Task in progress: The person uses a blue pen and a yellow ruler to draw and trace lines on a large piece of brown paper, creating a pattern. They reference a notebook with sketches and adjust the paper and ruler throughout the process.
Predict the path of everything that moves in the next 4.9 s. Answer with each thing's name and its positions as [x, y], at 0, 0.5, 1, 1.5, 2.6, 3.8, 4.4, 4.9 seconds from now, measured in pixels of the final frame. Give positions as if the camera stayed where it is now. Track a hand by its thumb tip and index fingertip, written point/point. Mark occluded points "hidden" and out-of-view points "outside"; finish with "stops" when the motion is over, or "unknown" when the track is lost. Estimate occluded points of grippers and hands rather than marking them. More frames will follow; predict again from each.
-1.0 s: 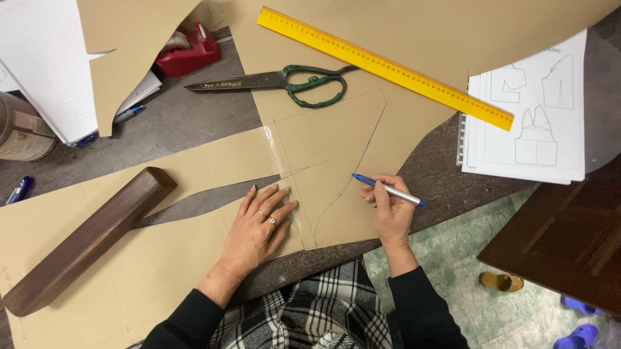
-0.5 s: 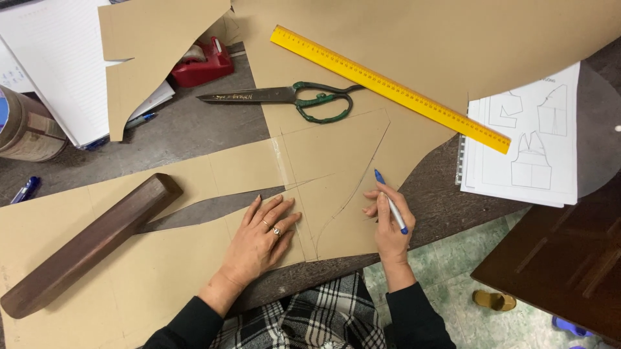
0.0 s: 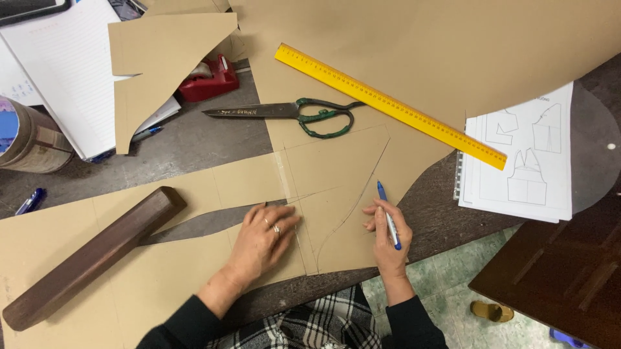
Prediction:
blue and silver pen: [389, 215] [392, 215] [416, 196] [445, 129] [399, 156] [439, 130] [435, 133] [432, 132]
yellow ruler: [391, 107] [391, 107] [391, 107] [391, 105] [339, 154] [259, 96] [245, 167] [247, 161]
dark wooden block: [94, 258] [94, 258] [94, 258] [94, 258] [100, 257] [114, 226] stops
left hand: [291, 232]/[299, 219] [309, 172]/[314, 157] [308, 157]/[313, 151] [309, 154]/[316, 143] [167, 230]/[142, 198] [213, 121]/[220, 110] [259, 159]/[250, 159] [263, 151]/[252, 153]
right hand: [381, 211]/[374, 200] [382, 212]/[378, 199] [411, 192]/[403, 178] [430, 140]/[431, 114] [394, 172]/[384, 149] [427, 124]/[428, 112] [429, 124]/[424, 115] [426, 124]/[421, 116]

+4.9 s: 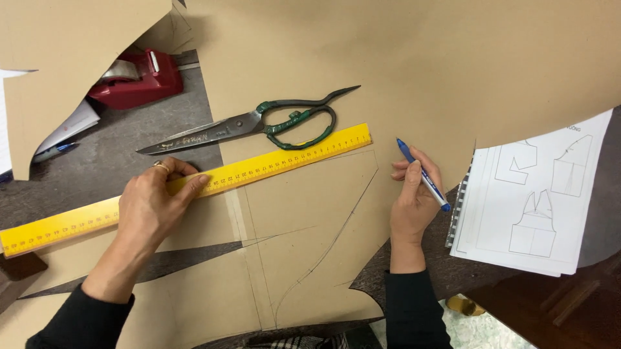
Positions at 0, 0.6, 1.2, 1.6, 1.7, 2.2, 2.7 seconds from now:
right hand: [417, 163]/[412, 150] [415, 164]/[410, 151] [402, 162]/[407, 151] [405, 163]/[403, 152] [405, 163]/[404, 154] [402, 162]/[404, 152] [407, 164]/[408, 161]

